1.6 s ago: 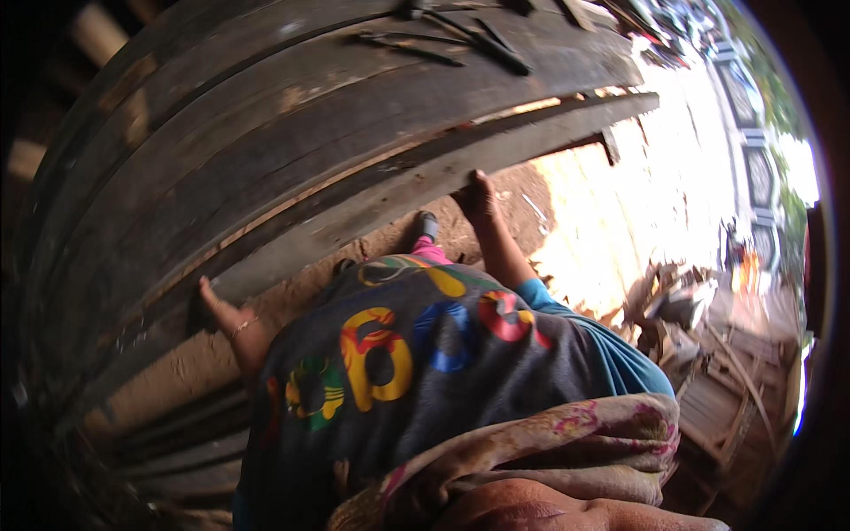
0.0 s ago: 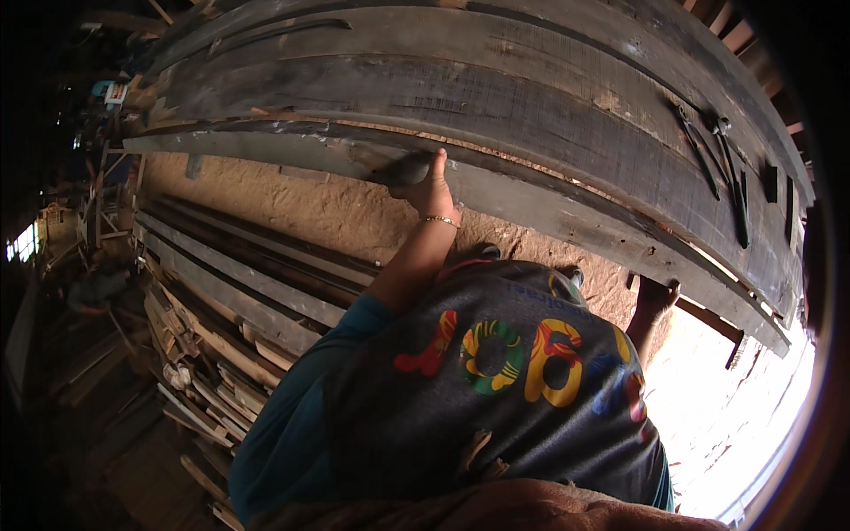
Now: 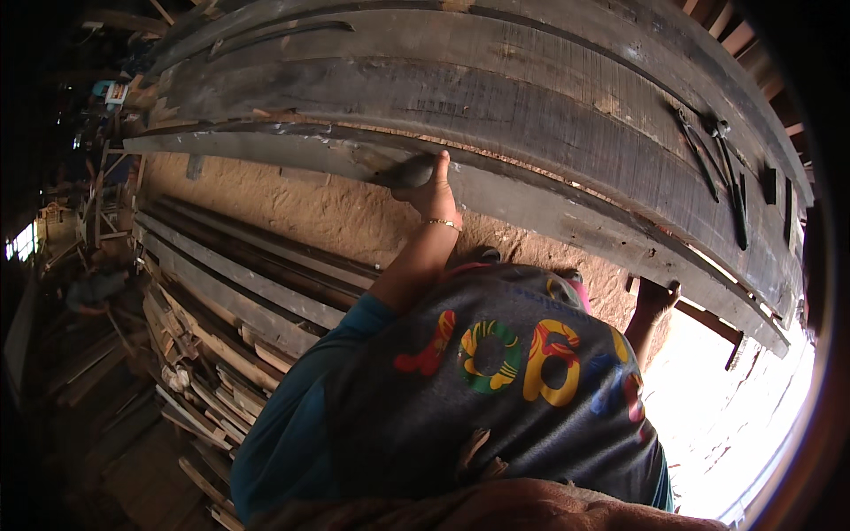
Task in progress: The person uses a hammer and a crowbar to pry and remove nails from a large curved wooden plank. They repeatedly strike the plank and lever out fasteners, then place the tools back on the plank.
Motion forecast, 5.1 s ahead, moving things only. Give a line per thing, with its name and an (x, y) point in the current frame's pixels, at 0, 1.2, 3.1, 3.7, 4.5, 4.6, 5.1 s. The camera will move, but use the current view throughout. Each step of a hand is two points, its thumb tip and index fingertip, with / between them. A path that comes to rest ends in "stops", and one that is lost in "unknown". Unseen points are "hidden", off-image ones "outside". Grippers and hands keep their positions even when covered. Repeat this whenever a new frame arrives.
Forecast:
long narrow dark wooden plank: (467, 186) (466, 162) (542, 200) (553, 195) (537, 192) (475, 188) (475, 188)
left hand: (445, 154)/(396, 188) (346, 165)/(371, 137) (349, 161)/(358, 157) (374, 132)/(348, 130) (445, 127)/(407, 102) (442, 128)/(405, 106) (444, 136)/(410, 116)
right hand: (679, 284)/(672, 257) (698, 275)/(686, 247) (683, 296)/(673, 281) (690, 270)/(705, 275) (679, 246)/(707, 241) (691, 226)/(716, 220) (735, 193)/(737, 184)

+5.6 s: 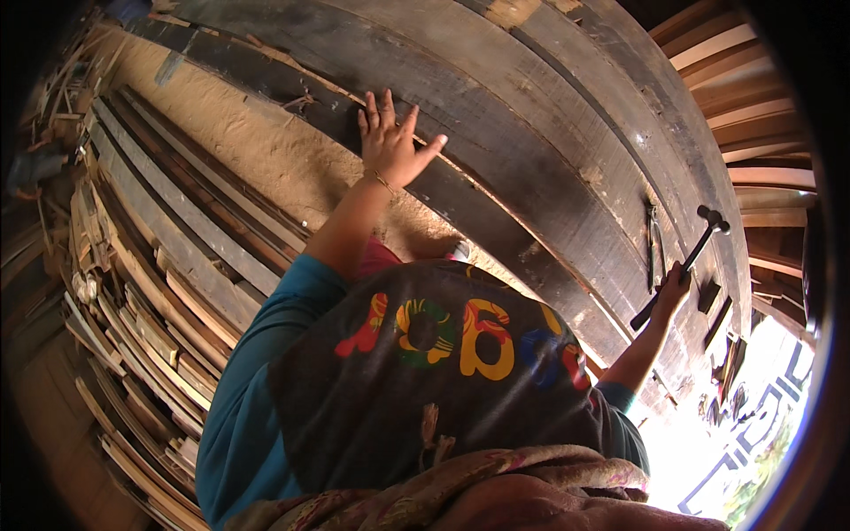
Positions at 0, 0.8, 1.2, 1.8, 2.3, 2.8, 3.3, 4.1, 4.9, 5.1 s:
long narrow dark wooden plank: (432, 189) (343, 117) (333, 140) (322, 115) (245, 62) (313, 92) (348, 105) (308, 130) (296, 124) (299, 125)
ball-peen hammer: (685, 263) (448, 215) (431, 255) (442, 252) (368, 223) (312, 271) (284, 290) (290, 234) (276, 202) (255, 231)
left hand: (439, 139)/(415, 105) (261, 69)/(261, 52) (287, 72)/(288, 67) (298, 87)/(301, 62) (214, 81)/(245, 28) (239, 73)/(267, 40) (241, 70)/(268, 42) (220, 102)/(248, 68) (229, 106)/(258, 71) (230, 104)/(257, 70)
right hand: (677, 261)/(671, 270) (423, 239)/(435, 250) (409, 253)/(421, 247) (415, 243)/(412, 250) (350, 216)/(338, 225) (293, 256)/(290, 258) (266, 278)/(263, 278) (264, 236)/(267, 241) (258, 202)/(274, 212) (240, 217)/(255, 239)

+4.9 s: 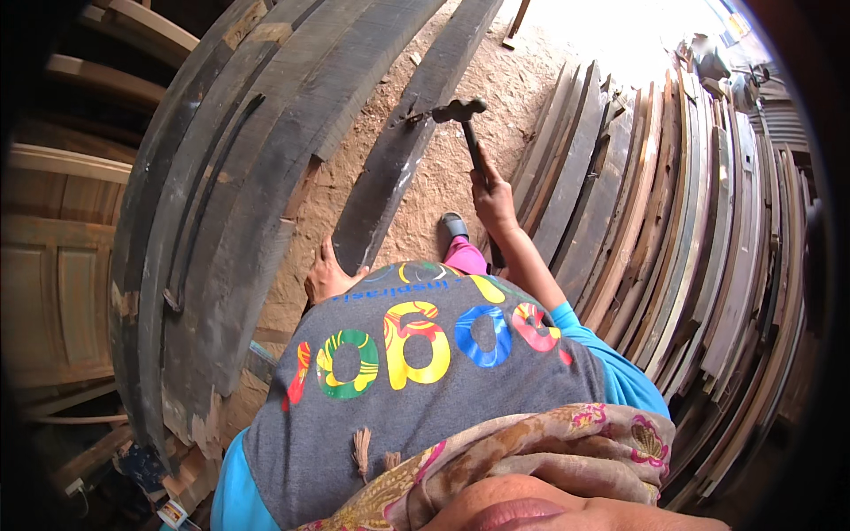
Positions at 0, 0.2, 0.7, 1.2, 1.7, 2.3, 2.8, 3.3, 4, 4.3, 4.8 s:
ball-peen hammer: (474, 151) (508, 142) (502, 130) (513, 130) (475, 139) (462, 155) (457, 138) (469, 132) (470, 153) (513, 128) (492, 131)
right hand: (476, 174)/(485, 144) (497, 167)/(514, 134) (485, 162)/(509, 126) (481, 157)/(506, 124) (464, 172)/(479, 134) (461, 173)/(469, 137) (459, 164)/(463, 129) (464, 161)/(476, 125) (463, 169)/(486, 140) (485, 156)/(523, 127) (462, 161)/(478, 123)

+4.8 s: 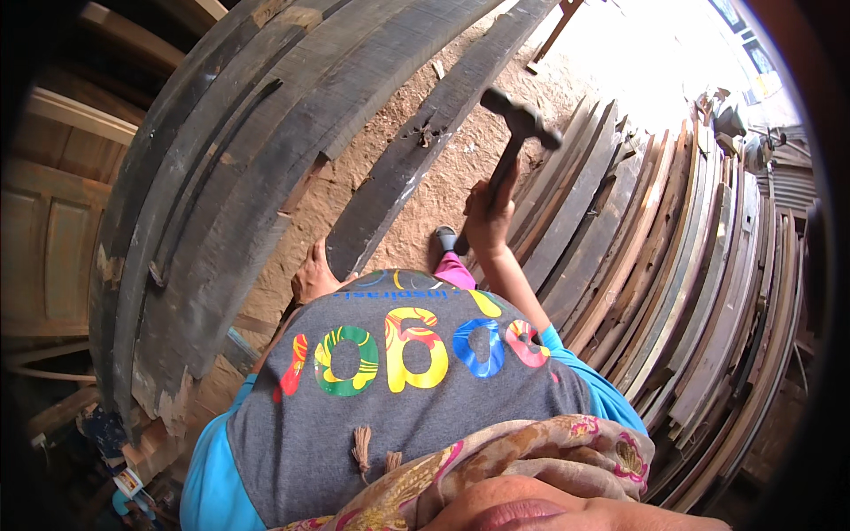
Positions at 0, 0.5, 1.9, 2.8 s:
long narrow dark wooden plank: (405, 159) (411, 161) (422, 162) (418, 161)
ball-peen hammer: (506, 159) (483, 176) (483, 158) (485, 165)
left hand: (352, 275)/(321, 236) (364, 266)/(333, 227) (383, 255)/(353, 214) (379, 260)/(348, 218)
right hand: (470, 183)/(494, 149) (476, 191)/(480, 184) (512, 182)/(488, 151) (505, 199)/(490, 167)

